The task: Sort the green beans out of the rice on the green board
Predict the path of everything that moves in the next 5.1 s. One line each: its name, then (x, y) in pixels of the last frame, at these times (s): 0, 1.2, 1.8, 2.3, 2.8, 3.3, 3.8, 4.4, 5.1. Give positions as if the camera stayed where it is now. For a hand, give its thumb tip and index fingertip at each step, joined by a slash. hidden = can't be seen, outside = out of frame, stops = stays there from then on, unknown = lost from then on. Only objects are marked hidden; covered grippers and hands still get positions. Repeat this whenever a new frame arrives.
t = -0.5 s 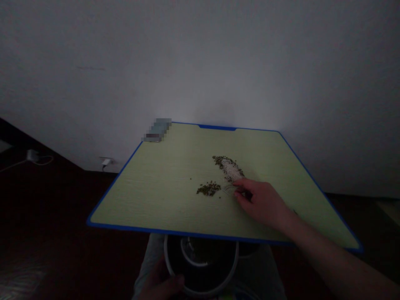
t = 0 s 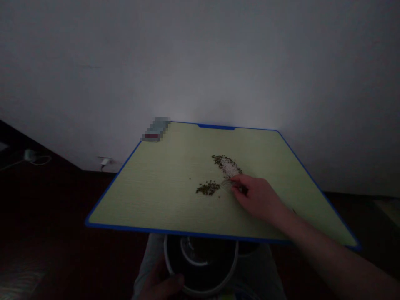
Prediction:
clear plastic protractor: (229, 185) (225, 189) (222, 192) (213, 218) (220, 207) (229, 186) (226, 193) (228, 195) (230, 190)
right hand: (236, 188)/(230, 182) (233, 191)/(225, 186) (230, 194)/(221, 190) (220, 218)/(211, 213) (229, 210)/(219, 203) (236, 189)/(230, 181) (235, 196)/(227, 191) (237, 198)/(228, 192) (237, 196)/(230, 188)

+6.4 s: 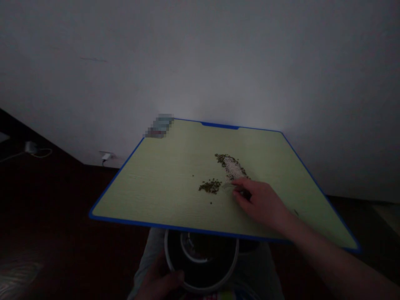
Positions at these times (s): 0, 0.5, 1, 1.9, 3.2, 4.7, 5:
clear plastic protractor: (229, 187) (230, 181) (230, 184) (222, 175) (220, 194) (229, 177) (228, 190)
right hand: (238, 191)/(231, 185) (237, 183)/(231, 177) (239, 189)/(232, 182) (229, 175)/(222, 170) (227, 194)/(219, 188) (236, 180)/(231, 173) (237, 190)/(228, 183)

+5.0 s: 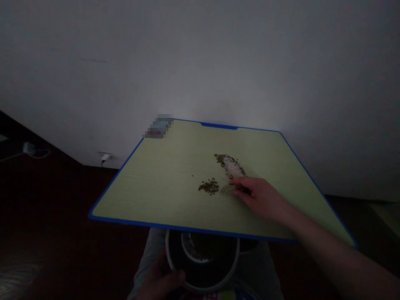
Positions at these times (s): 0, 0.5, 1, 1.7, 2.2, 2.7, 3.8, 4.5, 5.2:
clear plastic protractor: (227, 189) (230, 183) (229, 181) (236, 180) (231, 183) (233, 179) (222, 172) (231, 185) (234, 189)
right hand: (237, 189)/(227, 183) (238, 186)/(231, 179) (237, 183)/(230, 176) (243, 183)/(238, 176) (239, 184)/(232, 178) (240, 182)/(233, 176) (229, 173)/(223, 168) (238, 187)/(230, 181) (241, 191)/(234, 184)

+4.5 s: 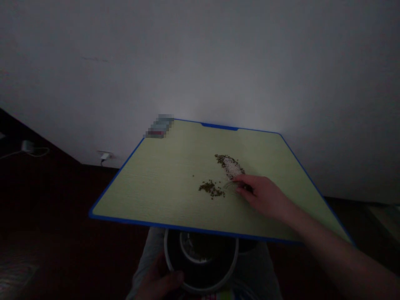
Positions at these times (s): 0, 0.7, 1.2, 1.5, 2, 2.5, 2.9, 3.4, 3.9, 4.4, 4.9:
clear plastic protractor: (231, 186) (234, 189) (229, 176) (225, 182) (230, 190) (228, 189) (230, 192) (229, 193) (228, 189) (228, 193) (226, 197)
right hand: (238, 188)/(230, 182) (241, 191)/(234, 184) (236, 177)/(230, 172) (234, 181)/(225, 176) (239, 191)/(228, 186) (237, 190)/(228, 185) (239, 194)/(230, 188) (237, 194)/(229, 187) (238, 190)/(230, 184) (237, 194)/(228, 188) (235, 197)/(225, 191)

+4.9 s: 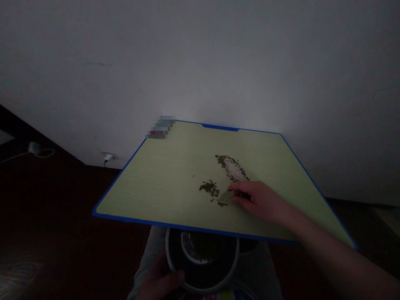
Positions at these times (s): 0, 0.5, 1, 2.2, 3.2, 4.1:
clear plastic protractor: (226, 197) (225, 198) (219, 214) (230, 198) (214, 204) (179, 197)
right hand: (236, 197)/(226, 191) (234, 198)/(225, 191) (228, 213)/(217, 206) (237, 201)/(230, 193) (222, 204)/(213, 197) (187, 199)/(180, 197)

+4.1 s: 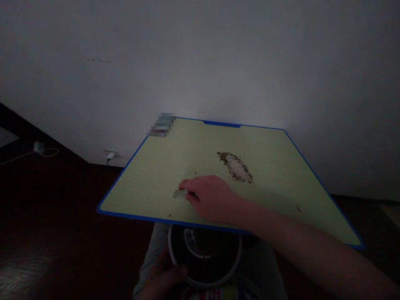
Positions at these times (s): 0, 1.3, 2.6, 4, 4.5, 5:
clear plastic protractor: (181, 194) (189, 162) (242, 198) (230, 189) (232, 188) (231, 182)
metal bowl with white rim: (205, 253) (195, 250) (206, 251) stops
left hand: (188, 268)/(185, 231) (178, 270)/(176, 231) (189, 268)/(184, 227) (188, 266)/(188, 231) (189, 265)/(186, 228) (188, 266)/(185, 230)
right hand: (190, 196)/(182, 194) (192, 161)/(187, 157) (249, 202)/(244, 196) (238, 194)/(233, 186) (240, 189)/(235, 181) (239, 185)/(231, 177)

